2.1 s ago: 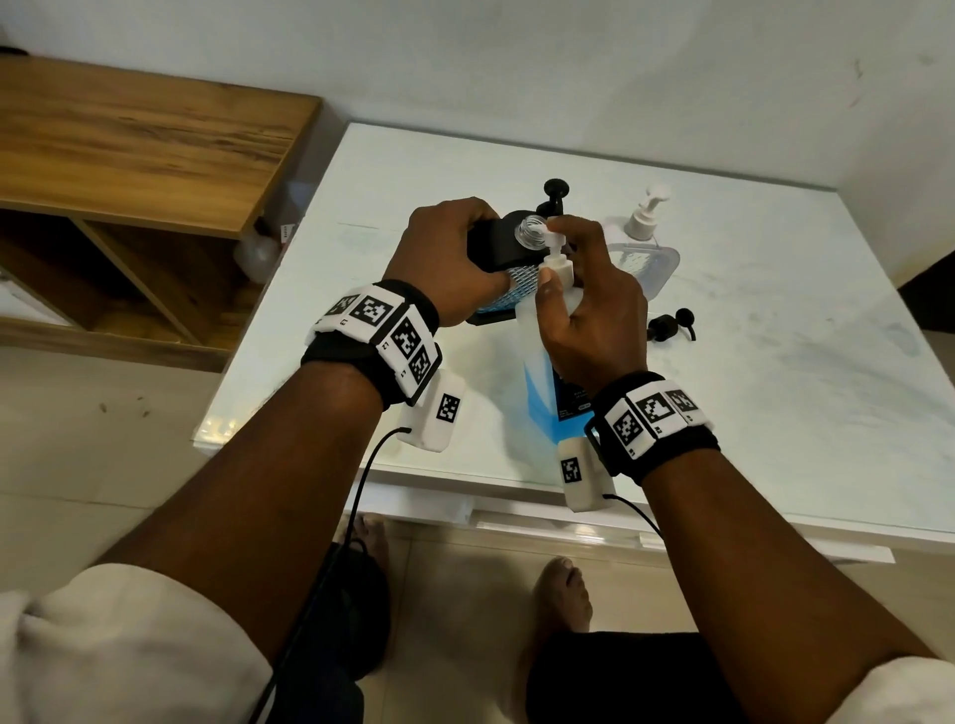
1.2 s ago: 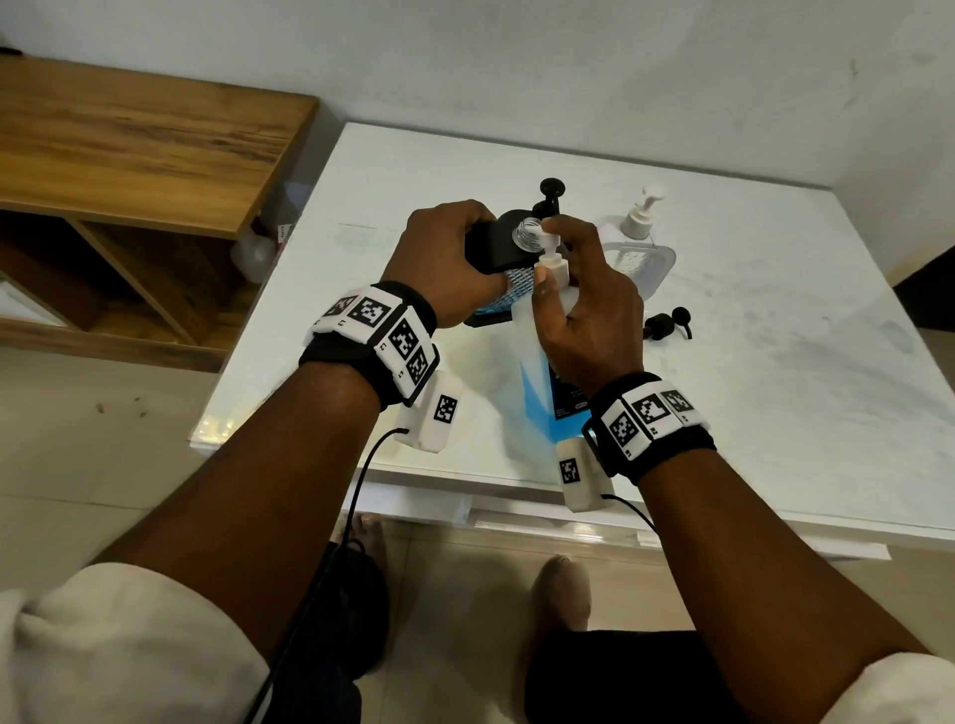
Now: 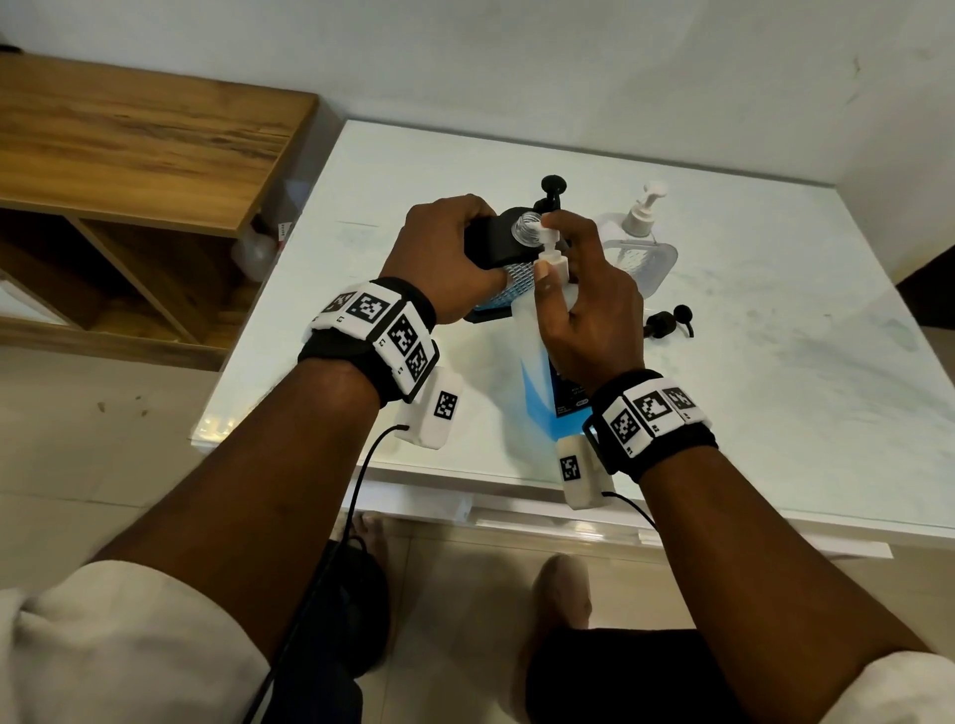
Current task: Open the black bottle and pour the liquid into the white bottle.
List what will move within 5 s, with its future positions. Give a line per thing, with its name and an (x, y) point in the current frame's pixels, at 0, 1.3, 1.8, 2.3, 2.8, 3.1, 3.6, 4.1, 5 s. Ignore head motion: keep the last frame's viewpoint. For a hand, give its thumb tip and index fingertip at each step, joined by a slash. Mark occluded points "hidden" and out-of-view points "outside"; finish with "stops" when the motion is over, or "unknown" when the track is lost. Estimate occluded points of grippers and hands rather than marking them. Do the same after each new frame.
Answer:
open black-framed dispenser bottle: (501, 260) (500, 261) (501, 261) (501, 262) (504, 262) (500, 262) (502, 267) (516, 280) (528, 304)
white pump bottle of blue liquid: (554, 348) (553, 347) (554, 348) (554, 349) (554, 347) (553, 347) (551, 341) (568, 357) (580, 356)
left hand: (505, 271)/(495, 236) (504, 273)/(495, 239) (506, 273)/(494, 239) (506, 271)/(493, 236) (508, 271)/(494, 237) (503, 274)/(490, 237) (506, 278)/(492, 243) (515, 286)/(505, 249) (524, 312)/(511, 276)
right hand: (550, 262)/(556, 220) (550, 260)/(556, 221) (549, 257)/(555, 220) (549, 258)/(556, 219) (550, 261)/(557, 221) (550, 258)/(554, 229) (543, 272)/(571, 211) (542, 310)/(629, 226) (553, 367)/(619, 277)

